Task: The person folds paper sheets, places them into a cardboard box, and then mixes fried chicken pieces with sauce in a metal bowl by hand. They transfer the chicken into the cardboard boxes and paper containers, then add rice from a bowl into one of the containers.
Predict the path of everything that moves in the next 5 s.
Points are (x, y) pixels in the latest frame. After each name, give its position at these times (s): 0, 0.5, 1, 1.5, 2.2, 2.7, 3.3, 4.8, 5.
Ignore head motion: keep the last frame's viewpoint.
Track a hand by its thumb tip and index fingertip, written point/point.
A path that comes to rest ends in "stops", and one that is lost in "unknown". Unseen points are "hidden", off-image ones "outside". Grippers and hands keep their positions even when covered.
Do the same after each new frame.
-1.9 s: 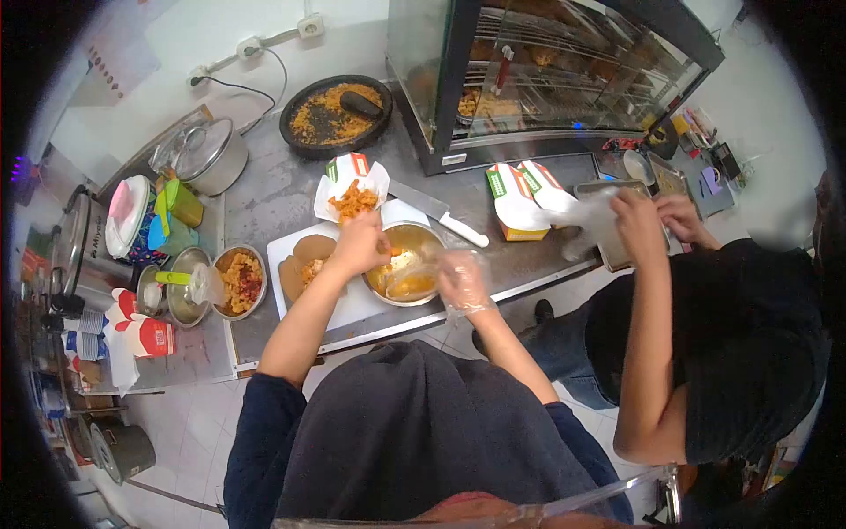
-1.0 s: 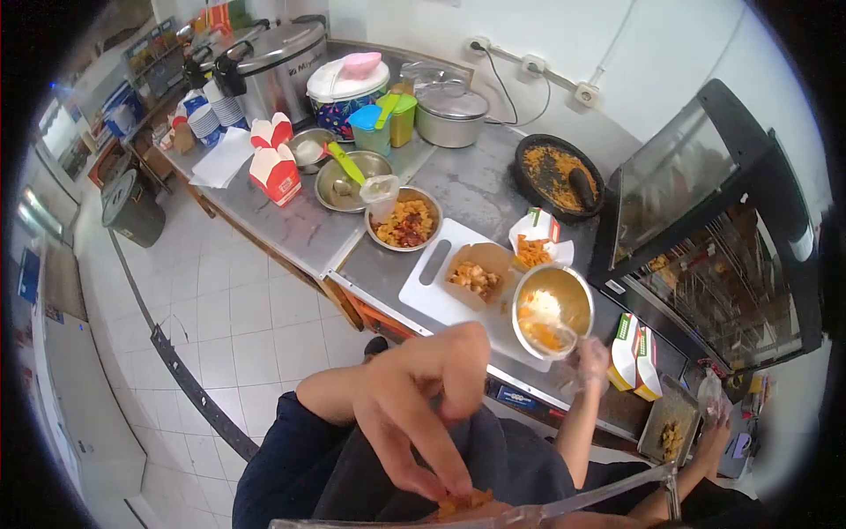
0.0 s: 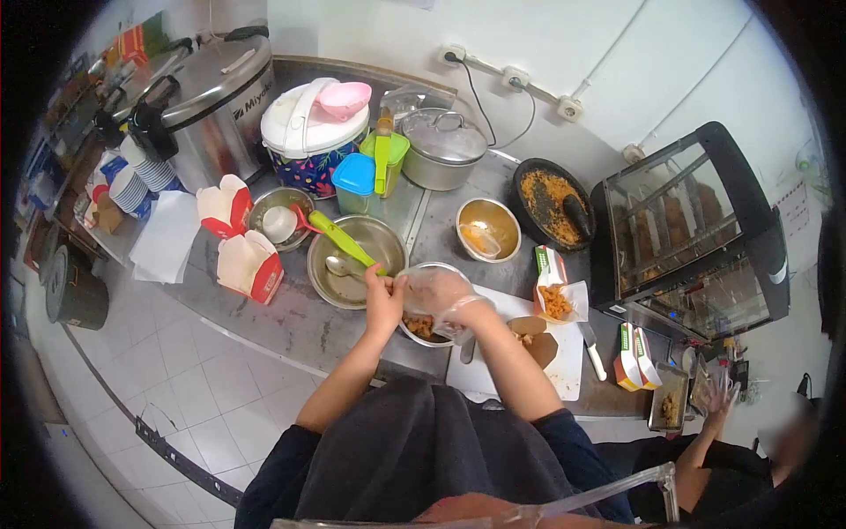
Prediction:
sauced fried chicken pieces: (420, 325) (420, 325) (420, 325) (420, 325) (420, 325) (420, 325) (420, 325) (419, 307) (425, 322)
left hand: (401, 278)/(379, 265) (456, 338)/(442, 315) (463, 352)/(451, 338) (461, 365)/(454, 355) (460, 359)/(449, 344) (466, 357)/(457, 345) (466, 368)/(457, 359) (408, 334)/(408, 331) (405, 342)/(403, 340)
right hand: (418, 291)/(420, 288) (461, 304)/(450, 310) (473, 310)/(450, 313) unknown

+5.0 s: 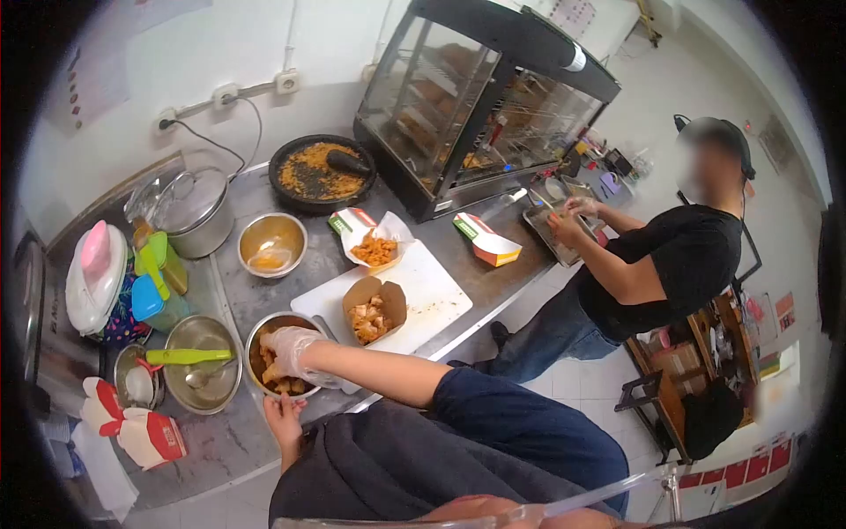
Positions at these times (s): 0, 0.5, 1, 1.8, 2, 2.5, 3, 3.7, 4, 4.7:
right hand: (278, 378)/(273, 347) (283, 366)/(274, 350) (294, 368)/(283, 352) (285, 362)/(269, 342) (291, 367)/(263, 351) (285, 356)/(273, 340) (280, 372)/(266, 352) (299, 373)/(281, 342) (289, 359)/(274, 341) (280, 360)/(268, 347)

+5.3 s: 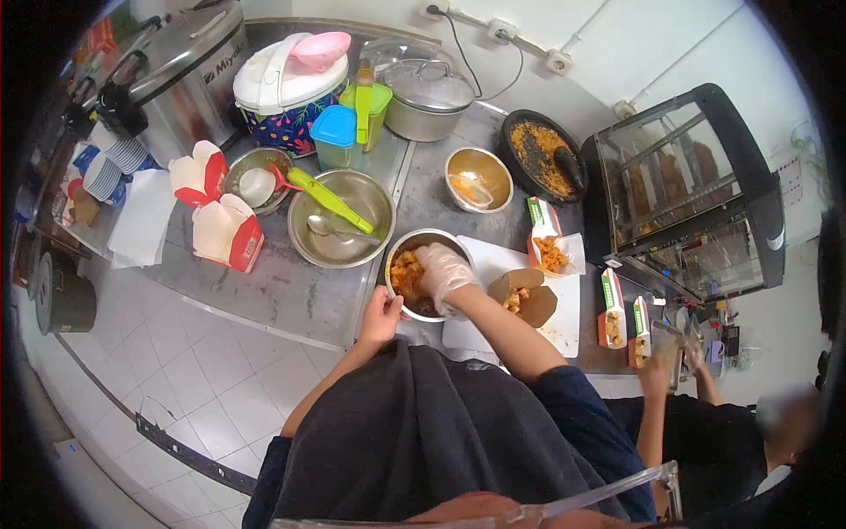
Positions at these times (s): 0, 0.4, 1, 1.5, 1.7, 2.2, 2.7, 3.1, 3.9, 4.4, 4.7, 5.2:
right hand: (424, 285)/(422, 258) (429, 292)/(439, 249) (424, 284)/(431, 252) (429, 273)/(426, 248) (431, 284)/(423, 241) (424, 278)/(430, 253) (409, 278)/(409, 258) (427, 274)/(417, 255) (430, 283)/(432, 264) (412, 265)/(418, 244) (421, 275)/(414, 259) (449, 272)/(430, 248)

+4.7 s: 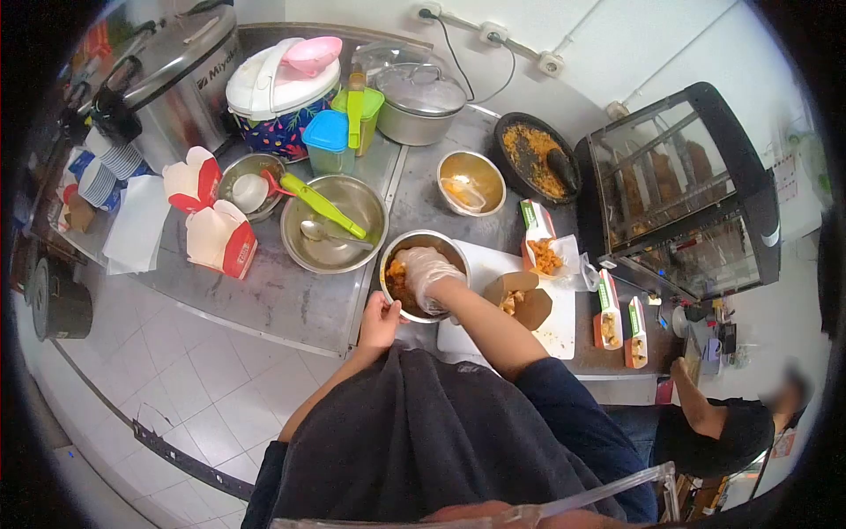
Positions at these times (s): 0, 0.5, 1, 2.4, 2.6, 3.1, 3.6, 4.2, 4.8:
sauced fried chicken pieces: (399, 278) (418, 283) (402, 278) (414, 284) (415, 285) (406, 277) (414, 278) (407, 273) (411, 279)
right hand: (415, 279)/(407, 263) (442, 276)/(423, 252) (413, 296)/(417, 256) (428, 269)/(410, 255) (438, 284)/(409, 255) (427, 292)/(419, 265) (422, 272)/(421, 260) (413, 294)/(430, 255) (430, 293)/(423, 257)

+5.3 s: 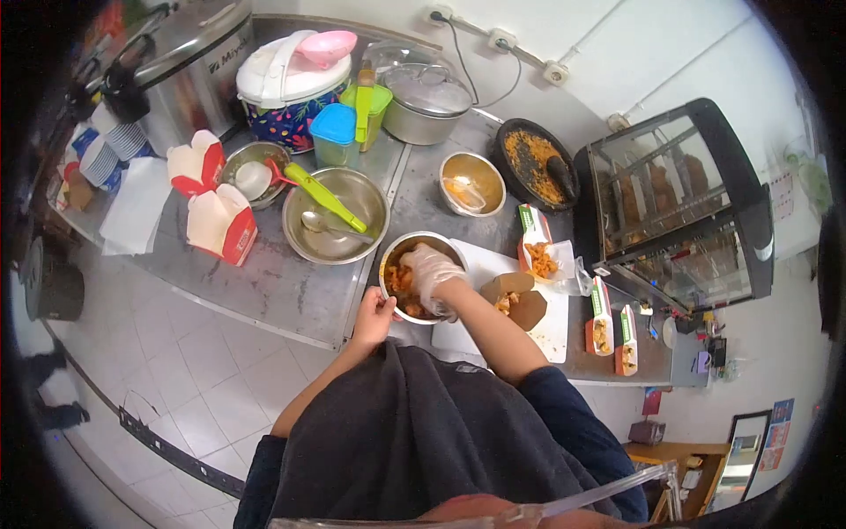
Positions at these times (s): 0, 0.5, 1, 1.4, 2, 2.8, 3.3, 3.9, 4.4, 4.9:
sauced fried chicken pieces: (402, 284) (420, 280) (401, 285) (408, 283) (399, 279) (419, 284) (426, 282) (405, 266) (403, 274) (402, 279)
red and white takeout box: (194, 164) (194, 164) (194, 164) (194, 164) (194, 164) (194, 164) (194, 164) (194, 164) (188, 184) (192, 171)
left hand: (393, 298)/(391, 296) (393, 298)/(389, 299) (392, 298)/(390, 298) (391, 299)/(389, 297) (393, 298)/(388, 299) (348, 317)/(347, 319) (284, 370)/(287, 369) (186, 227)/(172, 214) (199, 206)/(192, 192) (200, 187)/(195, 182)
right hand: (416, 286)/(408, 266) (428, 278)/(423, 256) (413, 291)/(401, 261) (411, 270)/(406, 255) (407, 298)/(410, 260) (434, 288)/(432, 253) (450, 251)/(437, 229) (398, 282)/(407, 256) (405, 289)/(415, 268) (409, 309)/(417, 271)

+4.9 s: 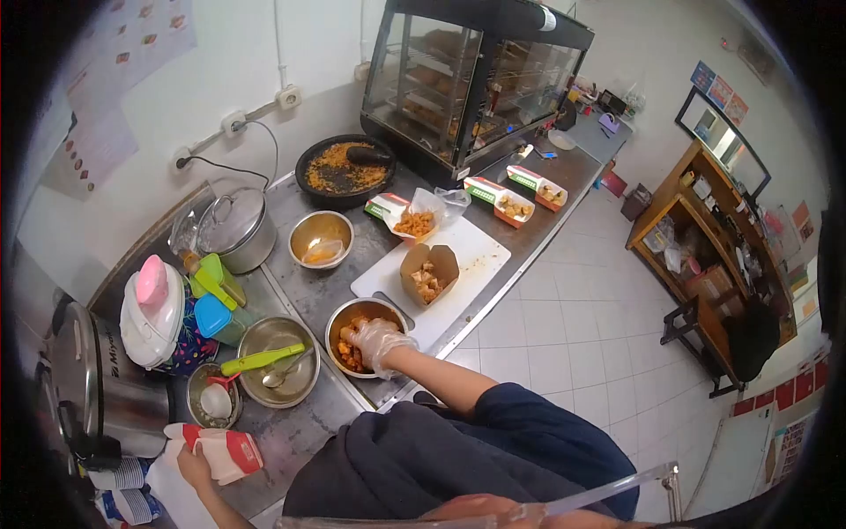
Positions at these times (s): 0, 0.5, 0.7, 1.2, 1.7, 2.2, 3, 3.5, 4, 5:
sauced fried chicken pieces: (352, 346) (351, 347) (359, 349) (361, 336) (321, 423) (326, 416) stops
handful of sauced chicken: hidden hidden hidden hidden (323, 352) (323, 352) (323, 352) (323, 352) (354, 341) (261, 437)
red and white takeout box: (229, 454) (287, 463) (319, 430) (324, 412) stops
red and white takeout box: (182, 442) (232, 473) (271, 443) (275, 433) (282, 442) (282, 442) (282, 442) (282, 442) (282, 442) (282, 451)
left hand: (198, 444)/(192, 445) (250, 463)/(251, 470) (281, 431)/(284, 436) (274, 430)/(278, 438) (256, 470)/(257, 472) (257, 488)/(257, 488) (257, 490)/(259, 489) (260, 485)/(260, 485) (380, 396)/(381, 386) (273, 475)/(259, 474)
right hand: (376, 357)/(352, 333) (365, 351)/(349, 335) (366, 339)/(353, 333) (361, 328)/(350, 318) (314, 420)/(305, 425) (320, 421)/(308, 424) (317, 419)/(299, 413) (309, 387)/(295, 384) (368, 359)/(346, 351) (266, 451)/(251, 443)

